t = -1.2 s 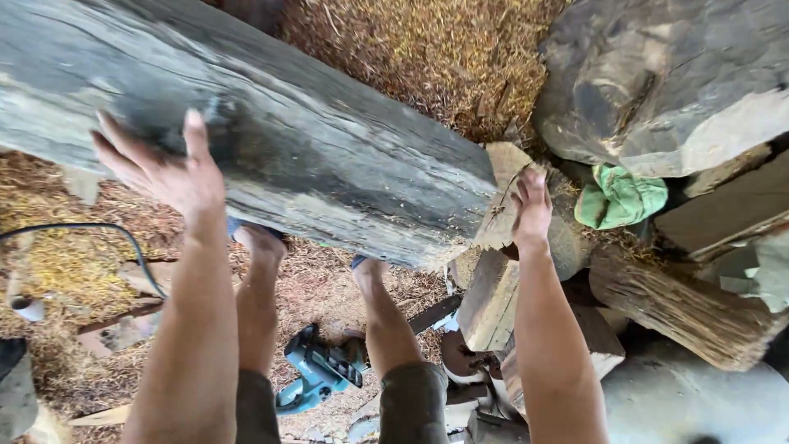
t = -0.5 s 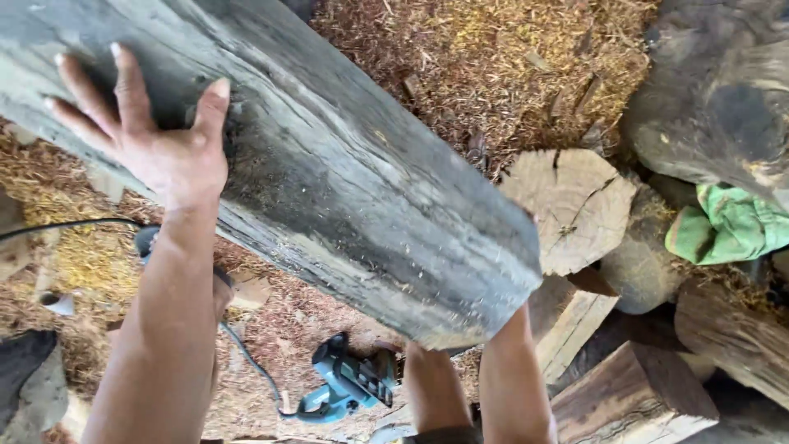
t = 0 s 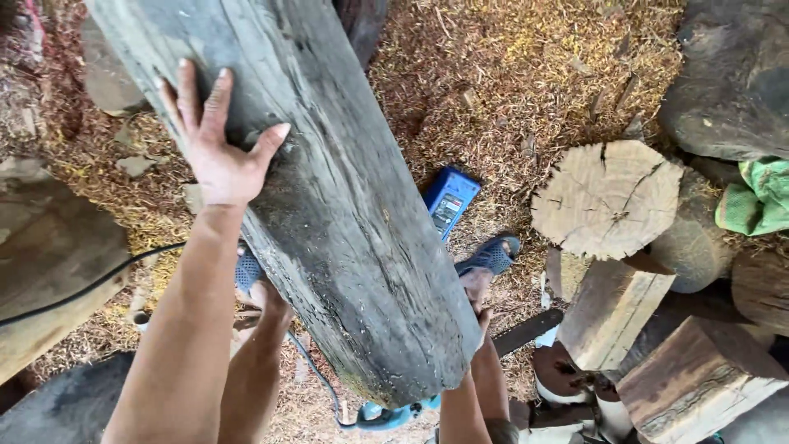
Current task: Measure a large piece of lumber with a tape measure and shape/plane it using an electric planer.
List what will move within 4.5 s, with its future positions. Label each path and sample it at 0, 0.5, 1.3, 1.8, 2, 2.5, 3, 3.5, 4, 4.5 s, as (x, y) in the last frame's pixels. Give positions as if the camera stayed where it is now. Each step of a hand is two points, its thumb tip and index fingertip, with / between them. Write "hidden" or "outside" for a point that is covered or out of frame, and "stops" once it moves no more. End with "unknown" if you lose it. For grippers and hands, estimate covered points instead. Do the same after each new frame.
large weathered gray log: (308, 179) (262, 181) (254, 195) (273, 192) (284, 183) (313, 169) (291, 173) (299, 186) (364, 151) (379, 154)
left hand: (286, 129)/(228, 74) (192, 246)/(224, 234) (191, 250)/(229, 234) (209, 252)/(227, 245) (246, 251)/(242, 256) (317, 257)/(280, 268) (312, 260)/(279, 267) (337, 289)/(355, 283) (366, 288)/(396, 269) (368, 279)/(385, 260)
right hand: (479, 306)/(459, 294) (406, 327)/(409, 314) (377, 333)/(389, 317) (443, 316)/(434, 305) (446, 307)/(446, 293) (494, 271)/(484, 271) (450, 321)/(473, 282) (421, 321)/(450, 284) (543, 232)/(545, 225) (530, 225)/(527, 242)

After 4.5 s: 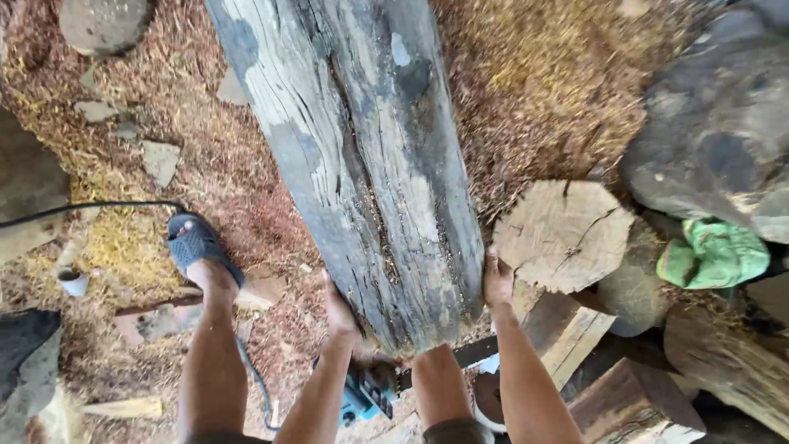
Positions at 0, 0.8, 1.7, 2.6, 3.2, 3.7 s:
large weathered gray log: (357, 154) (385, 196) (350, 162) (337, 146) (323, 162) (317, 169)
left hand: (324, 274)/(346, 259) (326, 272)/(344, 270) (285, 273)/(314, 269) (238, 263)/(270, 263) (251, 264)/(268, 262) (244, 267)/(262, 264)
right hand: (491, 249)/(486, 266) (502, 256)/(487, 268) (451, 288)/(450, 278) (432, 259)/(425, 258) (419, 253)/(416, 256) (406, 287)/(404, 276)

